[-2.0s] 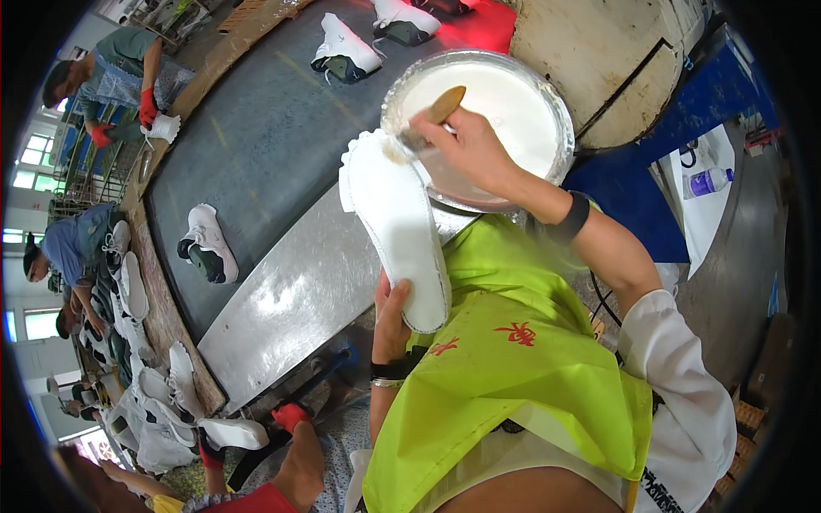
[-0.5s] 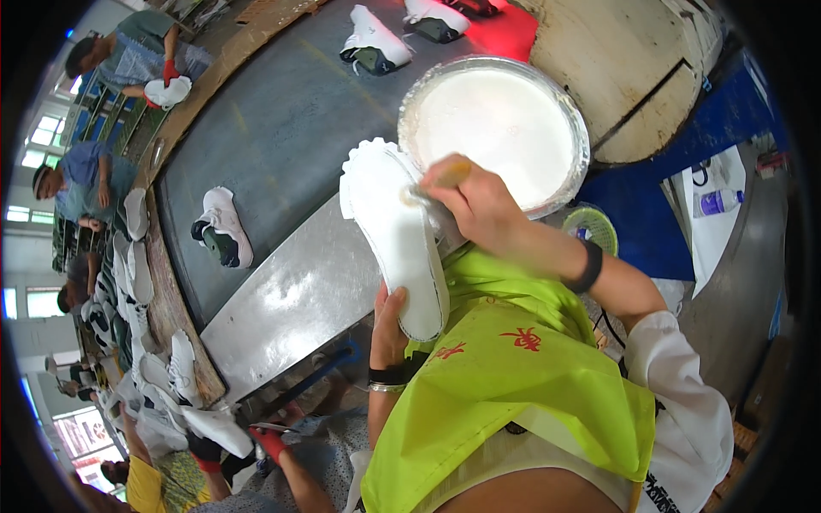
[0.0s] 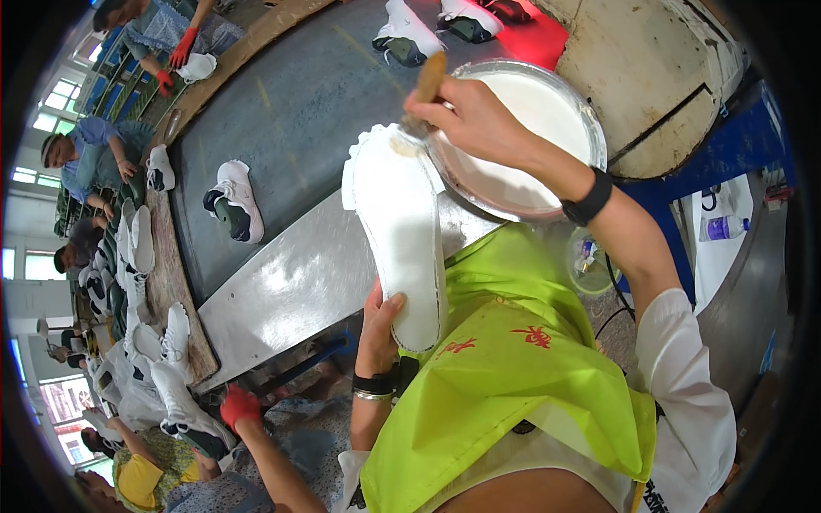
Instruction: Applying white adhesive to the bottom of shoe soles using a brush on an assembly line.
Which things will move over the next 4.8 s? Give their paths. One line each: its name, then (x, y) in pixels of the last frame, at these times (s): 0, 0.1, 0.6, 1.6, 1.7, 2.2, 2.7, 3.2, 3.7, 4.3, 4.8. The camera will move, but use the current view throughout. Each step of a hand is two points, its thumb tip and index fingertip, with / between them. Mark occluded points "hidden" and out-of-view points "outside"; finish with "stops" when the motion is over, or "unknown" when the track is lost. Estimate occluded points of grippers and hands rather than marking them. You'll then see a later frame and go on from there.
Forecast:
wooden-handled glue brush: (421, 103) (406, 119) (535, 106) (533, 67) (545, 66) (563, 117) (501, 127) (458, 135) (476, 152) (418, 162) (467, 146)
white and green sneaker: (398, 235) (388, 234) (336, 103) (375, 49) stops
white and green sneaker: (235, 201) (235, 201) (235, 201) (211, 222) (218, 217) (279, 179) (428, 209) (429, 203) (428, 206) (428, 218) (424, 210)
left hand: (400, 296)/(401, 265) (393, 295)/(396, 264) (335, 129)/(335, 126) (253, 227)/(217, 241) (247, 220)/(217, 237) (304, 207)/(307, 194) (440, 272)/(429, 247) (446, 261)/(430, 233) (451, 263)/(429, 231) (460, 255)/(425, 224) (450, 256)/(426, 224)
right hand: (412, 113)/(410, 113) (405, 126)/(401, 122) (524, 115)/(519, 103) (533, 65)/(527, 62) (548, 64)/(540, 59) (555, 116)/(546, 114) (498, 134)/(507, 135) (452, 133)/(447, 132) (466, 149)/(475, 157) (409, 162)/(426, 169) (461, 150)/(464, 152)

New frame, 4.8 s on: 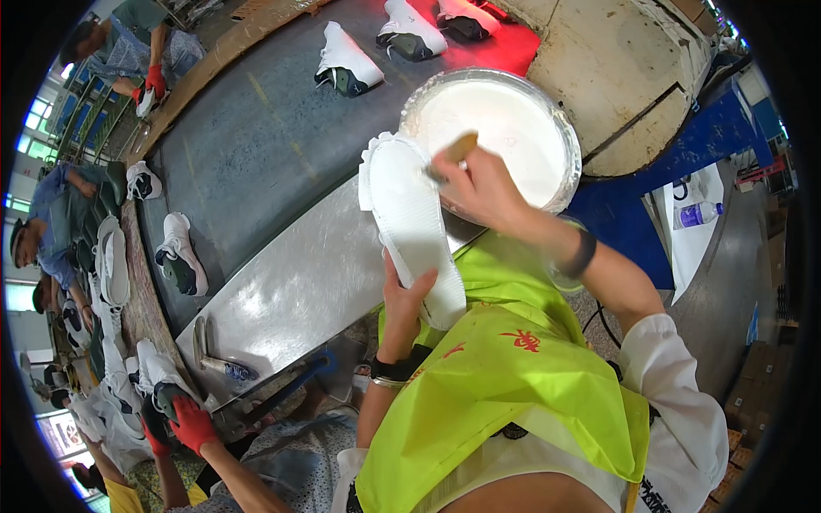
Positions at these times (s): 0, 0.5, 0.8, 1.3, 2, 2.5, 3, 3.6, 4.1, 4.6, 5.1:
wooden-handled glue brush: (446, 159) (483, 146) (465, 105) (459, 87) (431, 167) (438, 180) (518, 93) (504, 72) (521, 82) (510, 134) (485, 131)
white and green sneaker: (409, 228) (396, 242) (404, 227) (408, 217) (409, 217) (370, 209) (302, 95) (335, 68) stops
white and green sneaker: (181, 255) (181, 255) (181, 255) (181, 255) (181, 255) (181, 255) (181, 255) (178, 232) (180, 255) (323, 222) (424, 230)
left hand: (433, 272)/(405, 240) (408, 294)/(404, 269) (413, 280)/(409, 258) (416, 271)/(411, 249) (425, 268)/(395, 236) (386, 252)/(359, 224) (314, 92)/(282, 103) (222, 251)/(176, 233) (202, 260)/(163, 279) (324, 274)/(314, 251) (424, 286)/(416, 258)
right hand: (442, 163)/(444, 165) (480, 154)/(492, 155) (461, 107)/(456, 105) (459, 96)/(449, 93) (434, 177)/(429, 166) (433, 178)/(430, 174) (517, 94)/(511, 92) (509, 66)/(503, 63) (528, 77)/(523, 75) (508, 132)/(501, 129) (485, 130)/(492, 133)

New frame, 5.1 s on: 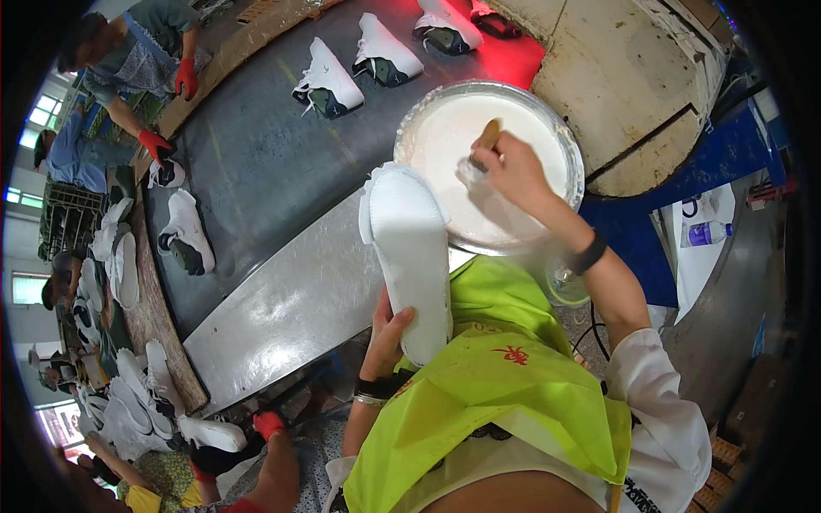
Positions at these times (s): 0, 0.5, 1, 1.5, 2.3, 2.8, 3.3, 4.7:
wooden-handled glue brush: (480, 150) (438, 179) (462, 204) (409, 193) (416, 137) (409, 137) (467, 219) (381, 189)
white and green sneaker: (408, 260) (427, 260) (426, 264) (426, 266) (425, 262) (418, 266) (398, 264) (368, 273)
left hand: (411, 310)/(407, 278) (433, 310)/(411, 270) (434, 308)/(410, 273) (437, 305)/(413, 272) (432, 305)/(410, 271) (424, 311)/(405, 271) (407, 310)/(397, 273) (374, 324)/(354, 283)
right hand: (479, 150)/(487, 152) (431, 183)/(428, 184) (453, 206)/(463, 207) (405, 199)/(410, 198) (408, 137)/(417, 141) (405, 145)/(407, 138) (464, 221)/(468, 217) (372, 207)/(367, 194)

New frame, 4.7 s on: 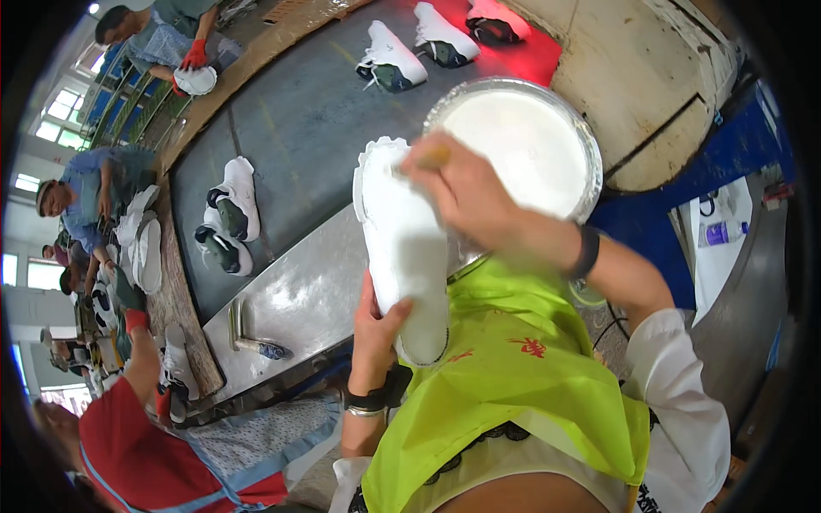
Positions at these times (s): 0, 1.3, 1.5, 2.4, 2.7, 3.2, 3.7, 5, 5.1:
wooden-handled glue brush: (423, 162) (495, 95) (500, 87) (531, 119) (513, 139) (524, 118) (464, 148) (449, 155) (450, 178)
white and green sneaker: (404, 248) (362, 73) stops
white and green sneaker: (236, 199) (236, 183) (229, 171) (311, 247) (328, 261) (349, 235) (426, 221) (420, 246) (418, 247)
left hand: (408, 297)/(389, 259) (274, 200)/(224, 195) (261, 193)/(215, 188) (298, 265)/(292, 270) (346, 305)/(296, 285) (360, 298)/(347, 277) (433, 298)/(419, 264) (458, 300)/(399, 269) (458, 299)/(398, 269)
right hand: (415, 177)/(410, 167) (500, 100)/(491, 92) (504, 90)/(496, 86) (533, 115)/(526, 108) (508, 141)/(510, 138) (517, 119)/(519, 125) (464, 140)/(457, 139) (443, 156)/(456, 164) (441, 180)/(458, 186)

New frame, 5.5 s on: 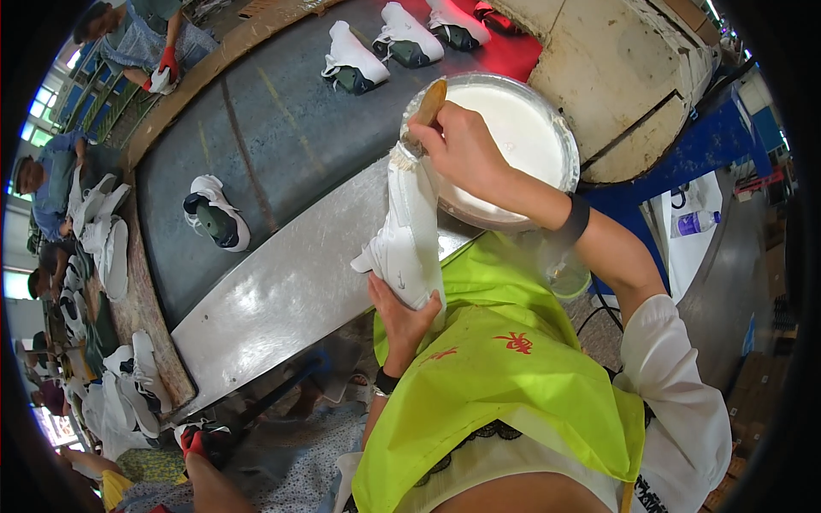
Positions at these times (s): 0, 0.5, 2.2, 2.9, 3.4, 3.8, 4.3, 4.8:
wooden-handled glue brush: (421, 122) (433, 169) (406, 188) (510, 97) (492, 104) (498, 108) (495, 138) (484, 129)
white and green sneaker: (408, 233) (406, 242) (364, 245) (300, 76) (329, 68) stops
white and green sneaker: (216, 213) (216, 213) (216, 213) (216, 213) (216, 209) (213, 211) (340, 236) (398, 230)
left hand: (432, 295)/(374, 264) (432, 296)/(372, 269) (384, 304)/(359, 272) (332, 77)/(292, 96) (263, 232)/(205, 232) (245, 216)/(201, 243) (339, 305)/(347, 290) (398, 305)/(398, 282)
right hand: (415, 135)/(428, 139) (432, 184)/(433, 177) (404, 180)/(402, 179) (510, 100)/(502, 97) (495, 105)/(485, 101) (495, 108)/(484, 103) (496, 136)/(491, 133) (483, 124)/(487, 133)

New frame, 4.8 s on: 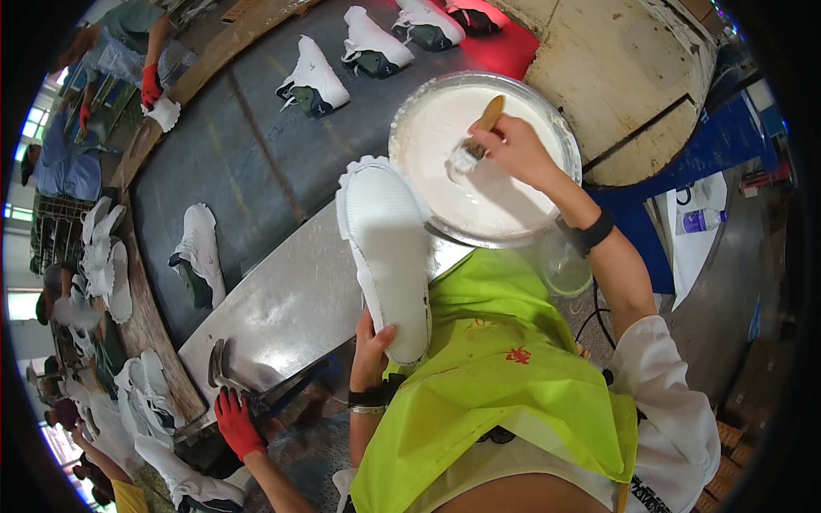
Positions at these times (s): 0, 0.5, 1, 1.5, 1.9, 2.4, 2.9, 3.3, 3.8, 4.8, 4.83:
wooden-handled glue brush: (476, 136) (394, 160) (443, 192) (371, 187) (396, 216) (435, 231) (466, 153) (463, 154) (432, 201) (515, 124) (511, 122)
white and green sneaker: (386, 256) (399, 260) (387, 259) (396, 266) (392, 263) (382, 260) (361, 253) (378, 223) (371, 232) (273, 100) (270, 103)
left hand: (391, 328)/(393, 299) (402, 325)/(394, 290) (392, 324)/(393, 294) (407, 322)/(393, 287) (400, 320)/(391, 286) (385, 321)/(393, 296) (369, 328)/(374, 295) (377, 299)/(380, 272) (377, 307)/(374, 276) (300, 101)/(273, 118) (302, 98)/(276, 116)
right hand: (474, 132)/(480, 140) (385, 166)/(386, 165) (436, 192)/(450, 196) (365, 192)/(376, 197) (392, 216)/(399, 212) (435, 237)/(433, 231) (462, 155)/(469, 155) (457, 155)/(454, 152) (427, 207)/(422, 202) (511, 125)/(505, 125) (512, 121)/(506, 120)

